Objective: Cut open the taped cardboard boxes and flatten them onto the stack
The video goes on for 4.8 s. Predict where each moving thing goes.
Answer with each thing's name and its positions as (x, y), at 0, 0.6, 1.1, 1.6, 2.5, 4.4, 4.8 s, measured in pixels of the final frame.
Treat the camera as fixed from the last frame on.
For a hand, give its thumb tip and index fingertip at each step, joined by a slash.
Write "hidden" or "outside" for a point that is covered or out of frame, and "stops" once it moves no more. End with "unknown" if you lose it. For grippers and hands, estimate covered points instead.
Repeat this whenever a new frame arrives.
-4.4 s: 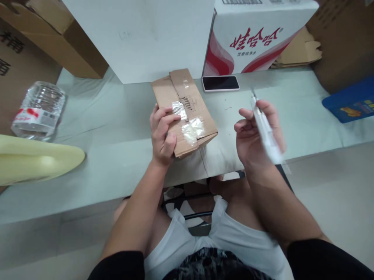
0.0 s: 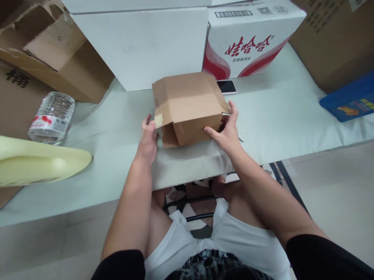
taped brown cardboard box: (190, 109) (188, 106) (188, 114) (166, 129) (171, 106) (292, 57) (292, 57)
left hand: (152, 123)/(158, 115) (171, 134)/(156, 112) (150, 122)/(151, 119) (120, 112)/(132, 115) (127, 120)/(128, 111) (148, 123)/(155, 126) (143, 131)/(143, 135)
right hand: (202, 128)/(227, 102) (205, 126)/(229, 101) (233, 113)/(230, 113) (225, 116)/(222, 112) (208, 133)/(206, 125) unknown

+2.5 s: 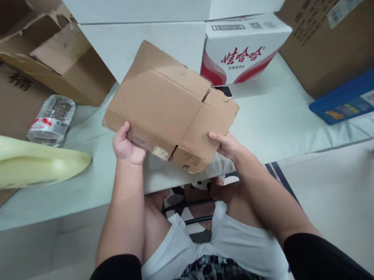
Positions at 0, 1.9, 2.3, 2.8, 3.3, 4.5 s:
taped brown cardboard box: (171, 109) (284, 65) stops
taped brown cardboard box: (61, 61) (61, 61) (61, 61) (52, 72) (23, 67) (72, 95)
left hand: (128, 122)/(129, 113) (149, 125)/(155, 128) (144, 133)/(144, 137) (128, 131)/(127, 135) (99, 126)/(109, 132) (15, 163)/(29, 170)

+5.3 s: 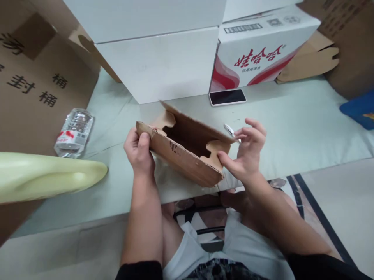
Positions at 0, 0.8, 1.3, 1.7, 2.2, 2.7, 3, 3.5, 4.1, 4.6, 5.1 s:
taped brown cardboard box: (186, 145) (176, 146) (189, 118) (196, 129) (189, 136) (192, 136) stops
white utility knife: (231, 132) (231, 132) (231, 132) (231, 132) (234, 132) (279, 135) (257, 170) (240, 171) (242, 169) (248, 169) (296, 156)
left hand: (145, 132)/(150, 133) (136, 134)/(142, 126) (160, 133)/(174, 146) (166, 138)/(160, 122) (173, 145)/(180, 135) (175, 146)/(182, 135) (178, 146)/(184, 135) (179, 147)/(185, 135) (179, 146)/(185, 135) (180, 146)/(185, 135) (178, 142)/(183, 132)
right hand: (218, 152)/(230, 131) (222, 143)/(212, 134) (214, 167)/(204, 141) (216, 157)/(207, 144) (231, 133)/(228, 130) (257, 131)/(265, 131) (232, 162)/(231, 162) (222, 163)/(222, 168) (225, 161)/(224, 168) (230, 157)/(227, 167) (290, 136)/(280, 140)

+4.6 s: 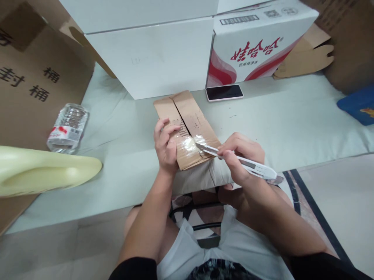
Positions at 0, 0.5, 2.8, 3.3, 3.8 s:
taped brown cardboard box: hidden hidden (197, 115) (200, 123) (179, 142)
white utility knife: (243, 163) (291, 150) hidden hidden hidden
left hand: (173, 141)/(179, 130) (171, 137)/(177, 127) (164, 132)/(159, 133) (150, 138)/(154, 137) unknown
right hand: (222, 151)/(219, 160) (283, 128)/(273, 132) (216, 131)/(222, 129) (236, 120)/(231, 131) (232, 124)/(227, 134)

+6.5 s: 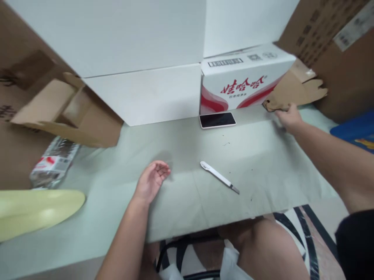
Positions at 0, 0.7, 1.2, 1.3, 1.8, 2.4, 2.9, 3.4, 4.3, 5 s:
taped brown cardboard box: (297, 88) (291, 96) stops
taped brown cardboard box: (73, 113) (24, 138) (79, 166) (127, 188) (146, 203) (150, 213) (148, 194) (139, 217) (142, 247) (165, 257)
left hand: (157, 164)/(160, 167) (97, 182)/(115, 184) (59, 200)/(48, 195) (67, 187)/(77, 173) (113, 174)/(122, 166) (144, 181)/(152, 171) (129, 178)/(137, 165) unknown
right hand: (271, 112)/(278, 104) (69, 143)/(78, 138) (142, 165)/(152, 169) (175, 191)/(187, 197) (192, 192)/(214, 154) (196, 197)/(186, 195) (209, 177)/(198, 168) (192, 235)/(183, 193) (191, 241)/(178, 227) (180, 196)/(171, 171)

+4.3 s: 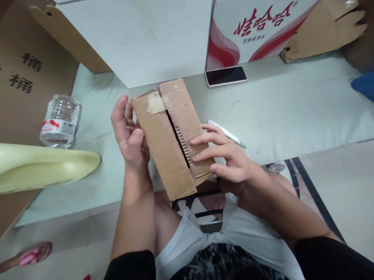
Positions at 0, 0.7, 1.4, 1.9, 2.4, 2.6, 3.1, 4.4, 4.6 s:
taped brown cardboard box: (174, 138) (193, 164) (192, 165) (195, 164) (197, 162) (197, 163) (198, 165) (196, 165) (194, 166)
white utility knife: (228, 134) (228, 134) (228, 134) (224, 129) (222, 145) (220, 161) (206, 166) (211, 173) (219, 179)
left hand: (137, 132)/(124, 99) (168, 136)/(162, 113) (167, 133)/(180, 125) (167, 133)/(180, 124) (170, 131)/(182, 123) (171, 131)/(182, 123) (171, 132)/(184, 124) (170, 132)/(183, 123) (169, 131)/(178, 119)
right hand: (207, 171)/(192, 164) (192, 138)/(181, 118) (196, 135)/(184, 131) (226, 134)/(225, 132) unknown

